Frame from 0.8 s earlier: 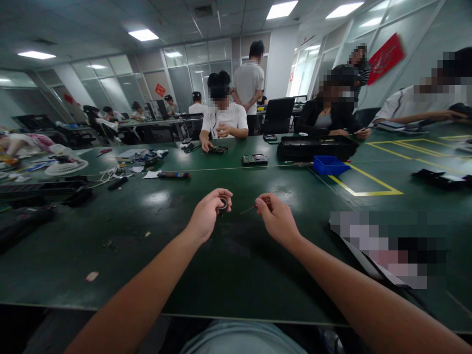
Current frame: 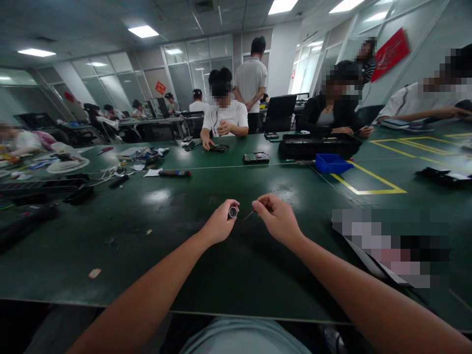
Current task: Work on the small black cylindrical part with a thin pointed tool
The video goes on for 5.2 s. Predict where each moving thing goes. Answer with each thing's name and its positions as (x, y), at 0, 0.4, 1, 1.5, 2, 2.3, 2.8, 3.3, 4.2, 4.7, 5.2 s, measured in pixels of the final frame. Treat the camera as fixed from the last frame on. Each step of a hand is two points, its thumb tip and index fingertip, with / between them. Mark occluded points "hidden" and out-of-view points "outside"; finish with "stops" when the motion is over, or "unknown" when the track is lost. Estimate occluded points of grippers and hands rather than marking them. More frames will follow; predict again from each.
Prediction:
right hand: (254, 202)/(256, 207) (258, 199)/(256, 199) (258, 198)/(258, 204) (252, 203)/(259, 211) (254, 206)/(252, 205) (259, 199)/(253, 201) (258, 201)/(256, 197) (265, 192)/(263, 200) (257, 198)/(260, 205) (261, 198)/(256, 197) (260, 197)/(257, 199)

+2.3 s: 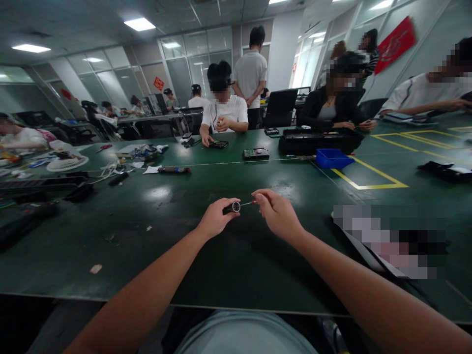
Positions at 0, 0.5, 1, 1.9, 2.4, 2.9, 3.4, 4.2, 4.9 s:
right hand: (258, 194)/(252, 197) (257, 196)/(256, 193) (264, 187)/(263, 196) (256, 193)/(259, 201) (260, 193)/(255, 193) (259, 192)/(257, 194) (270, 183)/(267, 192) (262, 192)/(259, 198) (260, 194)/(257, 198)

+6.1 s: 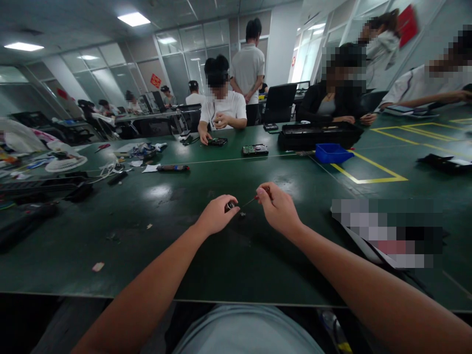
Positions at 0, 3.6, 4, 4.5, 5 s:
small black cylindrical part: (229, 206) hidden (213, 197) (239, 206) (235, 201)

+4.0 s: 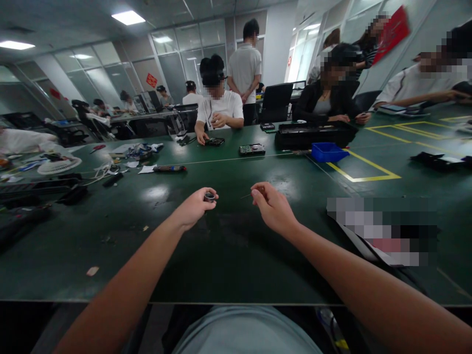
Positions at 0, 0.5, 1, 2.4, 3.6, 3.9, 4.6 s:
small black cylindrical part: (209, 198) (236, 207) (232, 202) stops
left hand: (215, 206)/(217, 195) (239, 213)/(243, 202) (238, 208)/(240, 194) (238, 210)/(241, 196) (238, 211)/(243, 198) (237, 210)/(240, 199) (237, 210)/(239, 196)
right hand: (254, 191)/(251, 192) (260, 188)/(257, 190) (262, 186)/(259, 187) (256, 191)/(253, 195) (265, 180)/(263, 186) (263, 181)/(260, 186) (259, 183)/(258, 188)

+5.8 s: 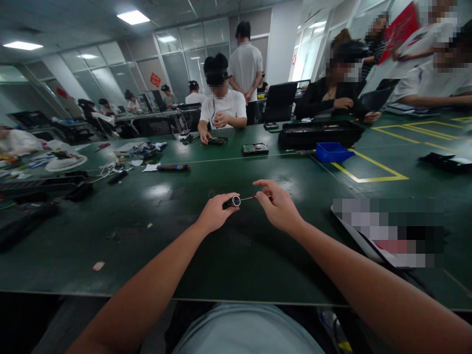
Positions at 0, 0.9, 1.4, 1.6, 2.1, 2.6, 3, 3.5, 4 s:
small black cylindrical part: (232, 202) (235, 204) (235, 205) (235, 205) (235, 206) (227, 196) (243, 211) (241, 208) (176, 193)
left hand: (238, 208)/(240, 195) (240, 209)/(245, 198) (240, 211)/(244, 198) (240, 212)/(244, 199) (238, 211)/(241, 201) (236, 196)/(234, 193) (249, 216)/(253, 210) (248, 213)/(250, 208) (178, 184)/(182, 183)
right hand: (257, 192)/(252, 186) (265, 179)/(262, 189) (264, 182)/(261, 189) (262, 185)/(259, 191) stops

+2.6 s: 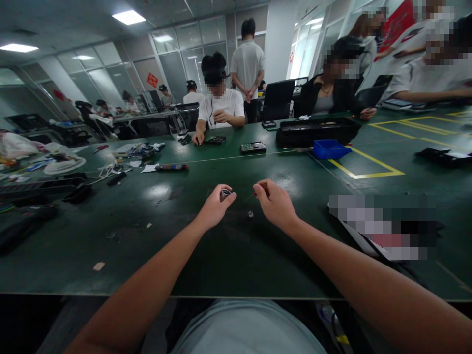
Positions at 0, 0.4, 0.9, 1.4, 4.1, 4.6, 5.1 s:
small black cylindrical part: (225, 195) (241, 209) (239, 206) (174, 193) hidden hidden (33, 238)
left hand: (234, 195)/(231, 191) (247, 214)/(250, 208) (246, 211)/(247, 206) (176, 184)/(180, 183) unknown

